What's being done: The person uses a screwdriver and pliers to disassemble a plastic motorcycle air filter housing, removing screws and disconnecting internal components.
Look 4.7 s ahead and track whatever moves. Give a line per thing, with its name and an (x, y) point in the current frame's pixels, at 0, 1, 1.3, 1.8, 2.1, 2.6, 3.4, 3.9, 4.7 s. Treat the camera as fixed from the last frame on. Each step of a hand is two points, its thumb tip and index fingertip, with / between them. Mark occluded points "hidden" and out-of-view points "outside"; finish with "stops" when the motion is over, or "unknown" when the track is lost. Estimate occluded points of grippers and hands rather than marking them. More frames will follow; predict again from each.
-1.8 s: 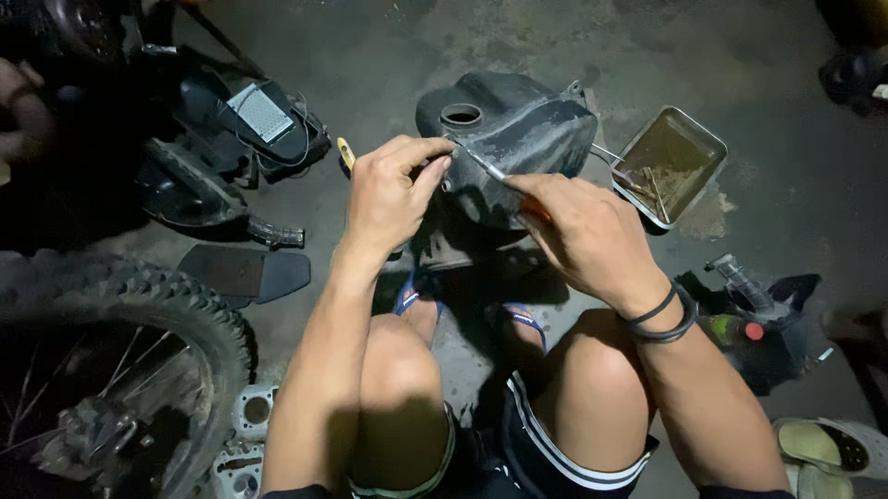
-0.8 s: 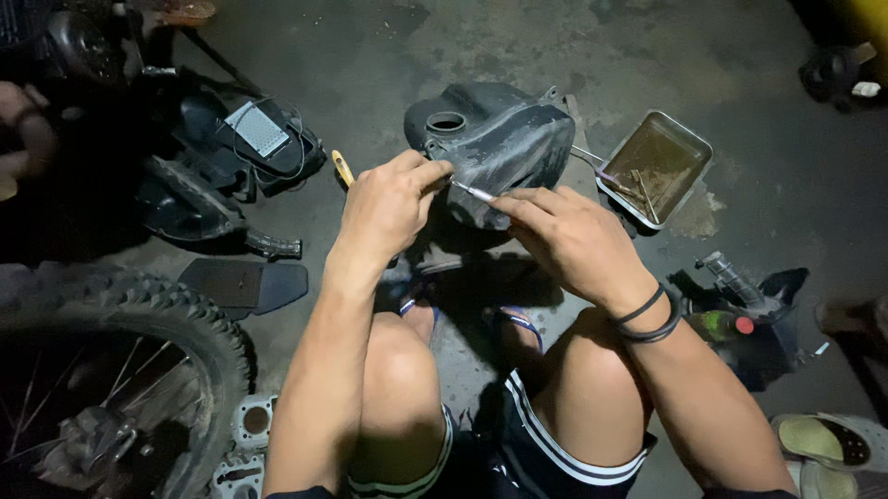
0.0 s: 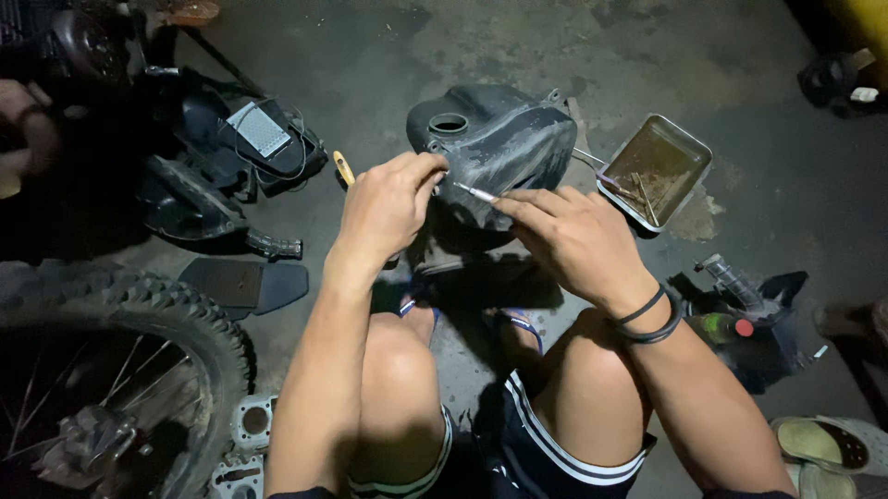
orange-handled screwdriver: (487, 197) (488, 197) (488, 195) (494, 201) (478, 190) (480, 191) (466, 180) (526, 182) (577, 161)
left hand: (437, 177)/(448, 168) (443, 180)/(453, 174) (442, 178)/(453, 178) (434, 145)/(433, 149) (417, 142)/(425, 148) (433, 150)/(423, 152) (435, 160)/(428, 137) (469, 162)/(461, 141) (493, 160)/(498, 133)
right hand: (517, 227)/(500, 205) (519, 227)/(501, 203) (524, 217)/(497, 196) (496, 229)/(509, 202) (483, 218)/(486, 183) (489, 223)/(491, 185) (475, 201)/(480, 177) (530, 204)/(558, 185) (589, 178)/(595, 151)

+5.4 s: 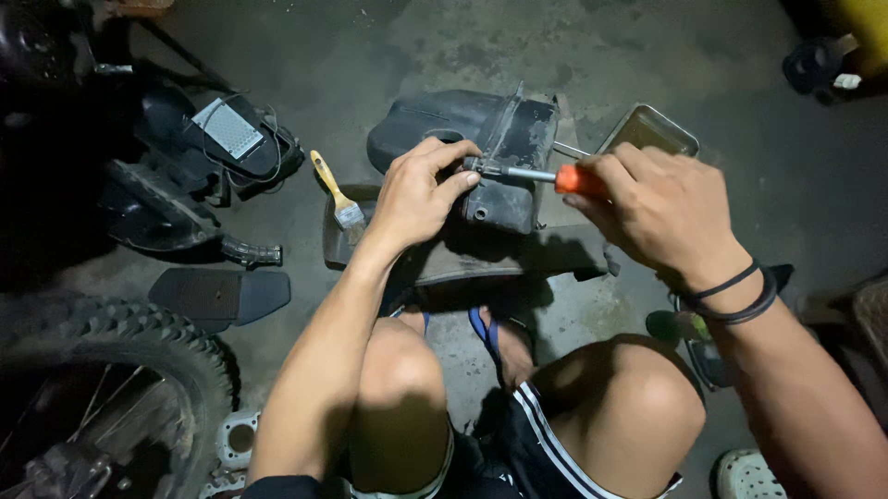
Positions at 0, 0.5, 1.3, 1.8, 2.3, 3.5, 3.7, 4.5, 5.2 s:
right hand: (563, 199)/(607, 179) (566, 199)/(586, 183) (568, 193)/(581, 161) (567, 190)/(571, 156) (562, 201)/(594, 174) (567, 205)/(584, 166) (558, 191)/(569, 161) (552, 215)/(573, 166) (570, 183)/(569, 173)

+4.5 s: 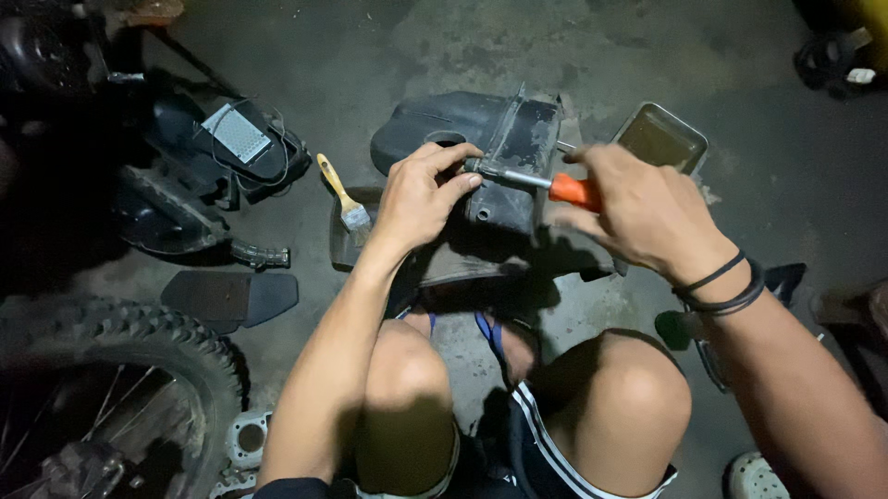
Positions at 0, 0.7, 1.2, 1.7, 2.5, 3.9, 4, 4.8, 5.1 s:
right hand: (553, 214)/(574, 166) (570, 183)/(569, 172) (557, 225)/(573, 170) (564, 208)/(579, 168) (559, 224)/(578, 173) (558, 210)/(576, 171) (553, 205)/(576, 178) (549, 199)/(567, 189) (551, 186)/(566, 203)

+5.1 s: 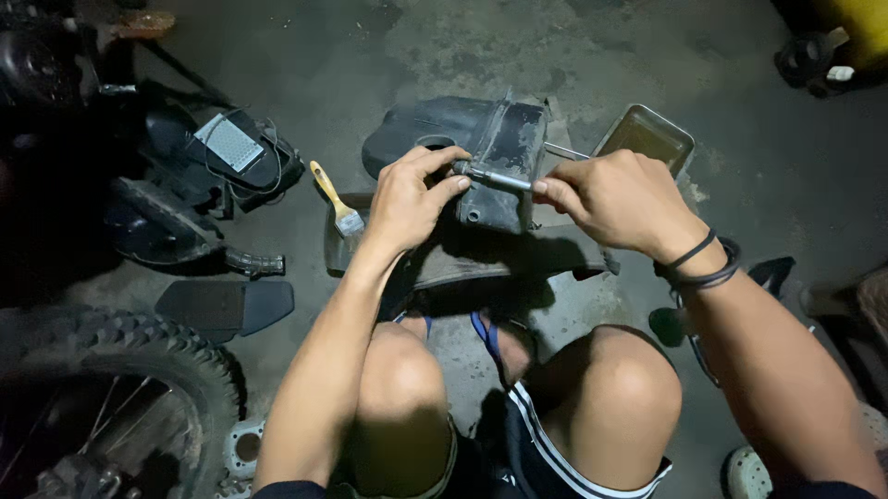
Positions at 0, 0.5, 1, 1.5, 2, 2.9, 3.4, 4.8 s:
black plastic air filter housing: (468, 157) (468, 156) (473, 158) (469, 167) (472, 174) (502, 138) (494, 166) (501, 156)
orange-handled screwdriver: (537, 187) (578, 187) (559, 210) (556, 208) (563, 208) (567, 208) stops
left hand: (464, 180)/(465, 151) (458, 182)/(460, 156) (457, 178)/(454, 165) (434, 180)/(411, 193) (480, 75)/(446, 56) (422, 126)/(424, 104) (454, 167)/(455, 147) (511, 138)/(495, 132)
right hand: (540, 185)/(555, 201) (564, 210)/(576, 182) (539, 226)/(560, 231) (544, 226)/(557, 230) (548, 219)/(567, 236) (554, 223)/(560, 226) stops

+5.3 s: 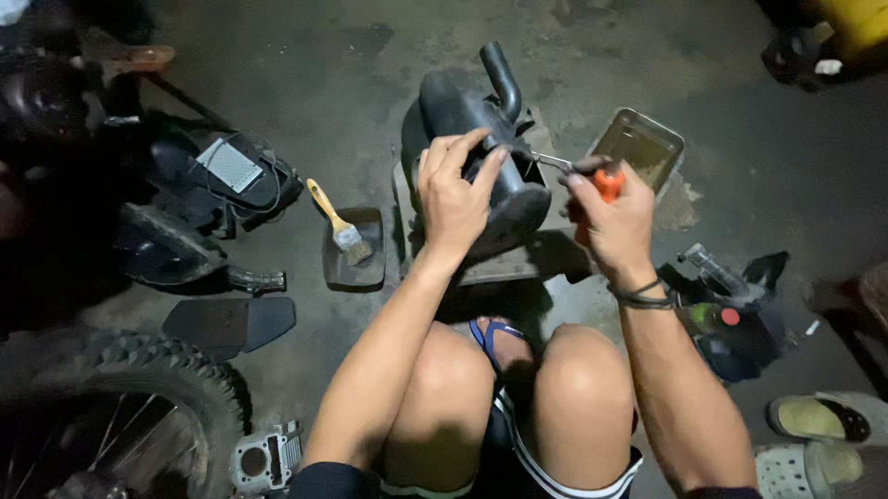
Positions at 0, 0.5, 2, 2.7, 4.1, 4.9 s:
black plastic air filter housing: (479, 164) (482, 154) (496, 158) (487, 148) (448, 182) (447, 184)
orange-handled screwdriver: (604, 180) (564, 149) (592, 148) (620, 187) (549, 205) (551, 206)
left hand: (501, 148)/(485, 128) (516, 156)/(514, 126) (535, 153)/(530, 123) (479, 117)/(462, 93) (485, 159)/(474, 136) (485, 160)/(475, 136)
right hand: (568, 181)/(574, 171) (532, 161)/(536, 150) (566, 159)/(585, 132) (614, 212)/(628, 168) (560, 232)/(563, 201) (552, 249)/(577, 205)

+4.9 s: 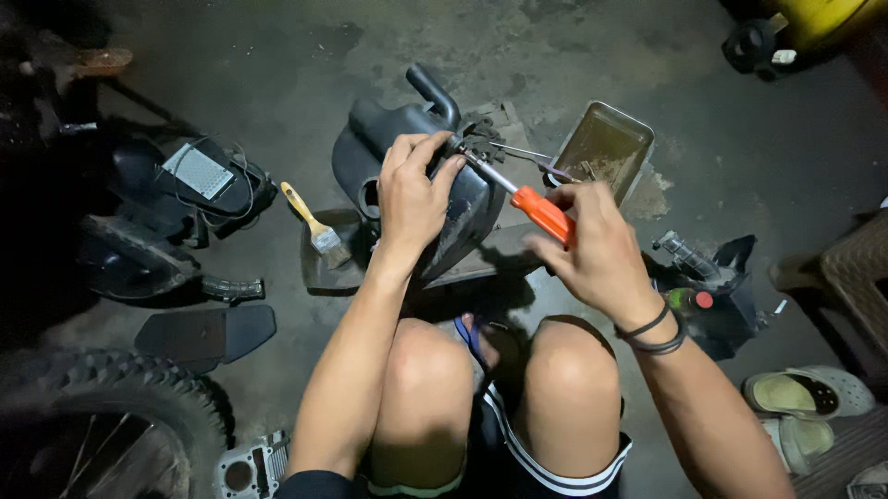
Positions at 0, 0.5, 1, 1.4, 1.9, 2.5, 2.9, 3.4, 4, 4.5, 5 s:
right hand: (529, 242)/(552, 198) (536, 228)/(559, 195) (541, 209)/(557, 179) (542, 208)/(563, 186) (550, 204)/(551, 187) (531, 221)/(553, 193) (528, 225)/(552, 193) (528, 220)/(554, 195) (537, 203)/(543, 183) (510, 232)/(545, 182) (521, 213)/(543, 188)

